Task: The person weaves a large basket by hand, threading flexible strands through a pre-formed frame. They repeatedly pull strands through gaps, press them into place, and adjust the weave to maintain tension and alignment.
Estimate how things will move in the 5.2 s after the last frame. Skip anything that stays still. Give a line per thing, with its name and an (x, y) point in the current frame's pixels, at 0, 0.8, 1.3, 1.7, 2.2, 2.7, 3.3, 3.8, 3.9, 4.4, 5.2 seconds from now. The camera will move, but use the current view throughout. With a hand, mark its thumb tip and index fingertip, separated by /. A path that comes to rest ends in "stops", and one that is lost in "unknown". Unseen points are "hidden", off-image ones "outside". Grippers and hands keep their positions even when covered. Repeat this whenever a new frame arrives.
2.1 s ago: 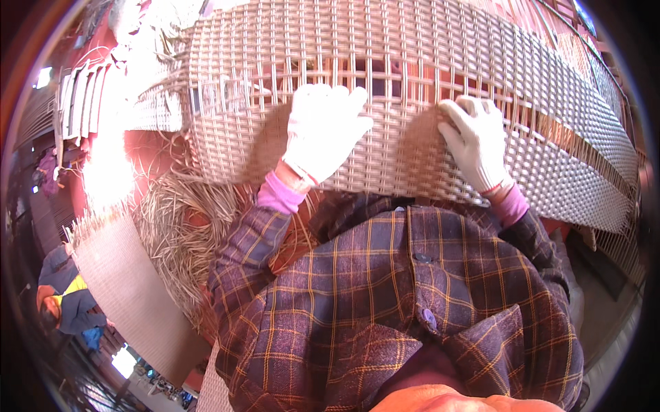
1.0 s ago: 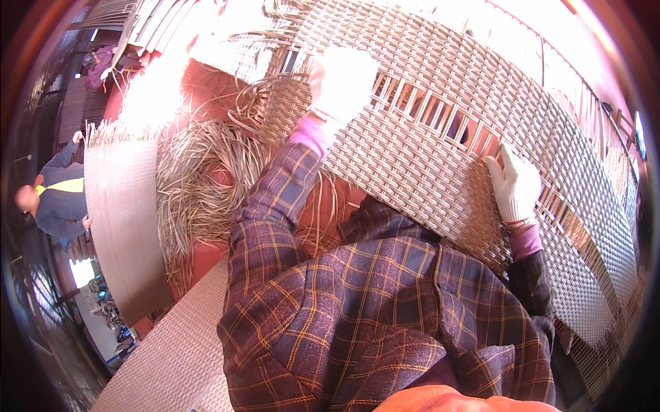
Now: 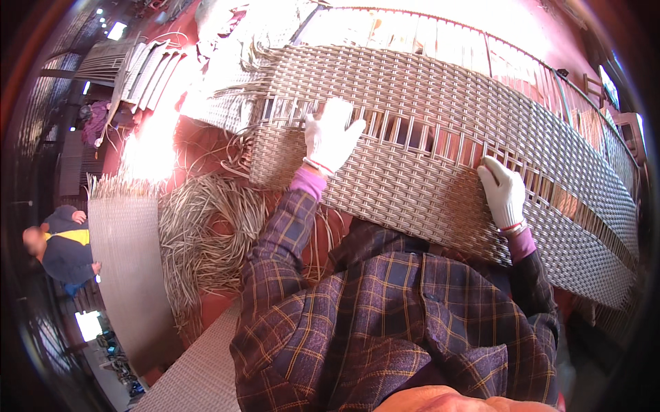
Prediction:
left hand: (359, 120)/(348, 105) (377, 122)/(371, 118) (351, 125)/(334, 110) (312, 127)/(294, 115) (254, 119)/(255, 111) (284, 232)/(287, 234) (352, 239)/(356, 246) (353, 243)/(355, 248) (344, 244)/(345, 247) (265, 254)/(257, 253) (261, 242)/(263, 245)
right hand: (482, 171)/(485, 160) (481, 170)/(480, 163) (496, 183)/(497, 164) (510, 135)/(511, 117) (260, 148)/(245, 150) (210, 390)/(204, 391) (221, 390)/(213, 388) (213, 385)/(207, 379) (222, 377)/(217, 371) (309, 267)/(302, 261) (310, 260)/(303, 255)

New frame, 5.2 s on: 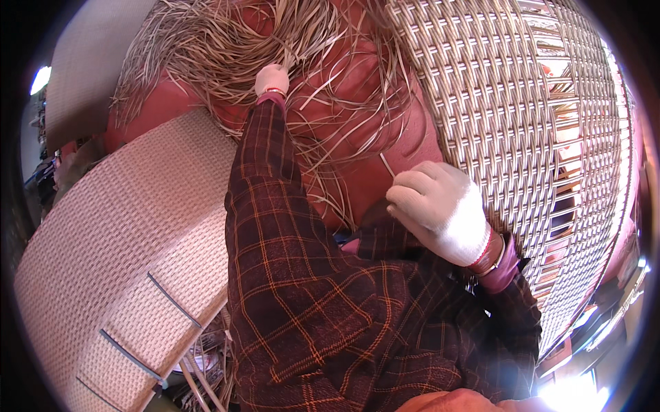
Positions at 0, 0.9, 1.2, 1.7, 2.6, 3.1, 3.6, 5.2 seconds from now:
pair of long beige weaving strands: (289, 58) (322, 77) (350, 121) (391, 156) (512, 266) (466, 261) (523, 175) (556, 305)
left hand: (285, 67)/(282, 70) (378, 163)/(371, 161) (439, 251)/(443, 244) (515, 358)/(512, 345) unknown
right hand: (398, 207)/(402, 200) (399, 197)/(401, 191) (417, 205)/(402, 194) (540, 315)/(549, 305) (570, 301)/(578, 273) (584, 327)/(590, 320) (567, 304)/(573, 286) unknown

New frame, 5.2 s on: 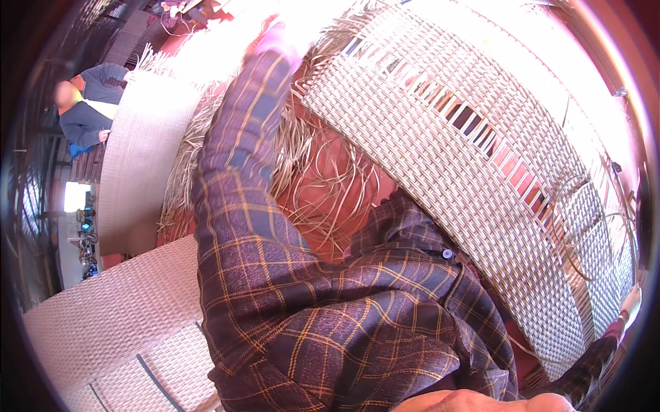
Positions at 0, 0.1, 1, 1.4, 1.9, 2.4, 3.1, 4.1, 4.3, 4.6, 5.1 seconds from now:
pair of long beige weaving strands: (562, 191) (567, 189) (433, 60) (342, 22) (363, 34) (387, 50) (359, 39) (376, 49) (384, 61) (391, 48) (379, 55)
left hand: (340, 48)/(338, 46) (425, 74)/(424, 69) (238, 39)/(235, 40) (335, 45)/(338, 43) (345, 34)/(350, 25) (283, 32)/(283, 28) (289, 20)/(292, 11) (354, 42)/(360, 41) (374, 68)/(379, 65) (331, 37)/(336, 32) (351, 60)/(357, 58)

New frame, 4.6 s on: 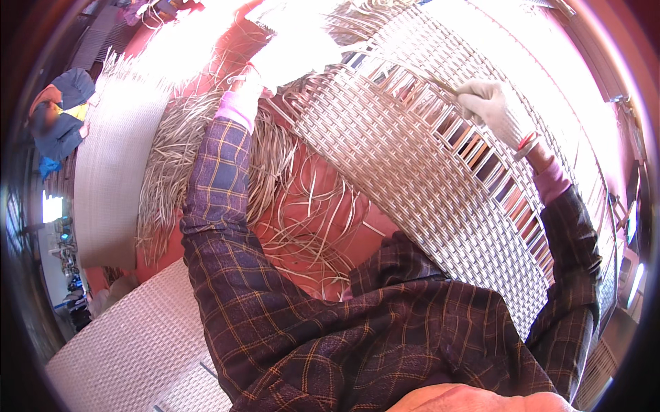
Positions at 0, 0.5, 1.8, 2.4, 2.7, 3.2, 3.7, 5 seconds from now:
pair of long beige weaving strands: (412, 70) (397, 77) (372, 44) (383, 53) (376, 54) (387, 67) (359, 50) (355, 56)
left hand: (336, 49)/(341, 41) (361, 84)/(368, 79) (293, 32)/(292, 25) (377, 55)/(385, 45) (371, 64)/(376, 50) (373, 74)/(377, 66) (337, 48)/(335, 45) (335, 54)/(344, 53)
right hand: (459, 95)/(454, 96) (416, 84)/(410, 86) (425, 75)/(423, 88) (393, 64)/(387, 61) (387, 55)/(383, 70) (397, 69)/(388, 81) (376, 54)/(371, 60) (370, 64)/(360, 62)

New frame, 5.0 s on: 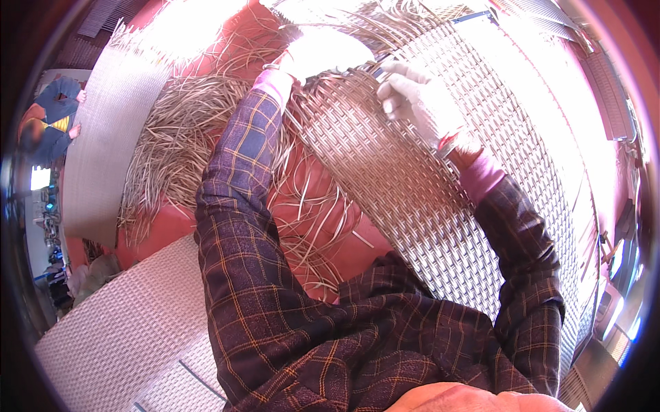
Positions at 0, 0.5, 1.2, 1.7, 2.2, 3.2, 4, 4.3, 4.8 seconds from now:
pair of long beige weaving strands: (376, 64) (373, 64) (379, 62) (384, 55) (414, 83) (433, 111) (453, 132) (453, 131) (478, 152)
left hand: (354, 58)/(363, 58) (353, 59)/(365, 63) (360, 57)/(369, 57) (371, 53)/(374, 47) (394, 78)/(394, 75) (416, 105)/(413, 99) (436, 127)/(433, 123) (441, 126)/(444, 121) (458, 156)/(473, 147)
right hand: (393, 77)/(382, 72) (394, 70)/(383, 66) (394, 72)/(385, 68) (385, 63)/(386, 68) (421, 86)/(413, 82) (440, 116)/(429, 119) (462, 145)/(451, 135) (454, 137)/(448, 144) (490, 166)/(483, 159)

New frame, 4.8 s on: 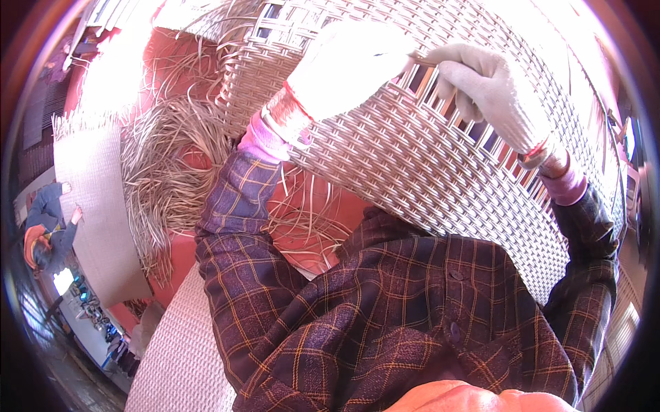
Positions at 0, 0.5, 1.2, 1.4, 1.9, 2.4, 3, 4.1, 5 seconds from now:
pair of long beige weaving strands: (417, 58) (408, 61) (446, 81) (433, 64) (438, 74) (479, 114) (458, 96) (478, 110) (500, 142)
left hand: (393, 73)/(408, 54) (394, 72)/(398, 63) (428, 100)/(437, 90) (420, 91)/(430, 79) (422, 88)/(427, 83) (468, 132)/(481, 119) (443, 113)/(440, 111) (466, 120)/(458, 115) (487, 148)/(488, 143)
right hand: (438, 68)/(431, 63) (411, 68)/(398, 33) (460, 98)/(450, 56) (459, 105)/(443, 57) (436, 88)/(426, 60) (492, 121)/(489, 85) (463, 105)/(459, 70) (487, 128)/(486, 94) (506, 156)/(512, 126)

